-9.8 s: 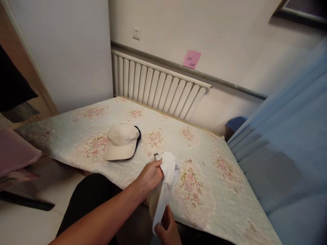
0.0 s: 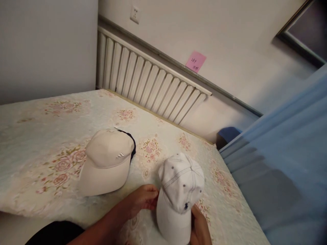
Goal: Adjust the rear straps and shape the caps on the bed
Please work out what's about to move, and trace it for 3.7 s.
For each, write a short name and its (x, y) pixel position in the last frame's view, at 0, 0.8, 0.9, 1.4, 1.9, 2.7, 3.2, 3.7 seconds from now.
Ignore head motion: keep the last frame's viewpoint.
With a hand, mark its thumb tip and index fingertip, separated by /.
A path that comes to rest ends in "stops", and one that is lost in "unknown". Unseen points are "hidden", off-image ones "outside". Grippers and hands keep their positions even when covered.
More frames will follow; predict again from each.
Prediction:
white cap with dark logo: (179, 194) (182, 183) (178, 185) (173, 188) (171, 190) (176, 198) (177, 200) (177, 204)
left hand: (160, 194)/(160, 196) (161, 186)/(163, 188) (160, 186)/(162, 189) (158, 189)/(162, 184) (156, 192)/(162, 182) (158, 204)/(165, 184) (161, 214)/(166, 183) (162, 221)/(168, 184)
right hand: (190, 199)/(183, 196) (189, 189)/(186, 186) (186, 191)/(181, 188) (183, 193)/(177, 190) (179, 205)/(176, 193) (184, 207)/(183, 199) (188, 205)/(186, 197) (190, 203)/(186, 199)

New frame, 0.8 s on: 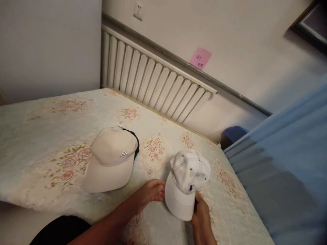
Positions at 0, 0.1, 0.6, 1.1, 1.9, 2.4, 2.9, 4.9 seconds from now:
white cap with dark logo: (186, 182) (181, 185) (176, 188) (175, 189) (180, 198) (181, 200) (180, 204) (170, 201)
left hand: (164, 186)/(166, 187) (163, 186)/(166, 188) (161, 188)/(165, 183) (159, 191)/(166, 181) (162, 203)/(168, 183) (164, 213)/(170, 183) (165, 220)/(171, 183) (164, 202)/(165, 186)
right hand: (193, 189)/(190, 186) (190, 191)/(185, 188) (186, 193)/(180, 189) (183, 205)/(180, 192) (188, 207)/(187, 198) (192, 205)/(189, 197) (194, 204)/(190, 200) (179, 208)/(186, 195)

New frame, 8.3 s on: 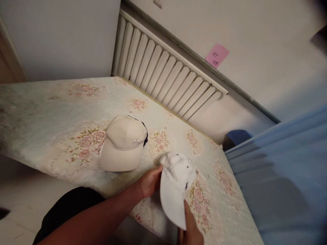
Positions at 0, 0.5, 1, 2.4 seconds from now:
white cap with dark logo: (176, 185) (203, 179) (194, 186) (212, 143)
left hand: (165, 166)/(171, 172) (166, 172)/(163, 172) (164, 173)/(162, 175) (164, 180)/(164, 180)
right hand: (178, 220)/(183, 201) (232, 199)/(226, 192) (227, 202)/(219, 192) (218, 156)/(218, 151)

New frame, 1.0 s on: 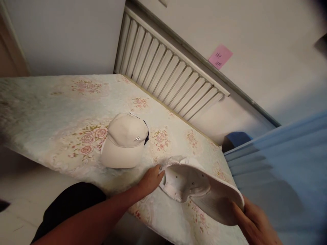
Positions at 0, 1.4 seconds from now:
white cap with dark logo: (194, 185) (213, 144)
left hand: (164, 171)/(162, 173) (164, 178)/(164, 178)
right hand: (227, 201)/(218, 192) (218, 157)/(218, 152)

